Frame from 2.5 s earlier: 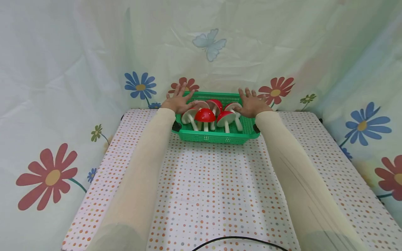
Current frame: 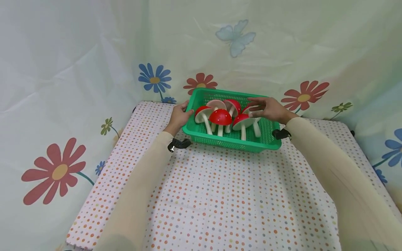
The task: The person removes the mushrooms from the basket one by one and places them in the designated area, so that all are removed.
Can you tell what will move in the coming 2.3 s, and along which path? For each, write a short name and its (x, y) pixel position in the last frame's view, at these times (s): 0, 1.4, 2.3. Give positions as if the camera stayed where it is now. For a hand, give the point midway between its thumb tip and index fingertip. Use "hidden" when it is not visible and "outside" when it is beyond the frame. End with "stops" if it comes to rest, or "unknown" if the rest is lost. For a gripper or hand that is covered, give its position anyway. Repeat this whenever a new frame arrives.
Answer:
red-capped toy mushroom: (243, 124) (245, 124) (268, 103)

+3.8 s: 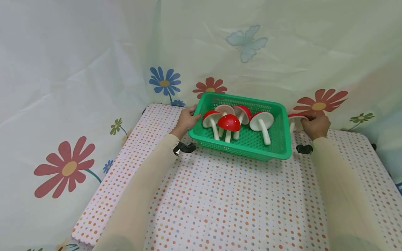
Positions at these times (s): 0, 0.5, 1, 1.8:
right hand: (314, 117) (311, 119) (316, 112) (275, 100)

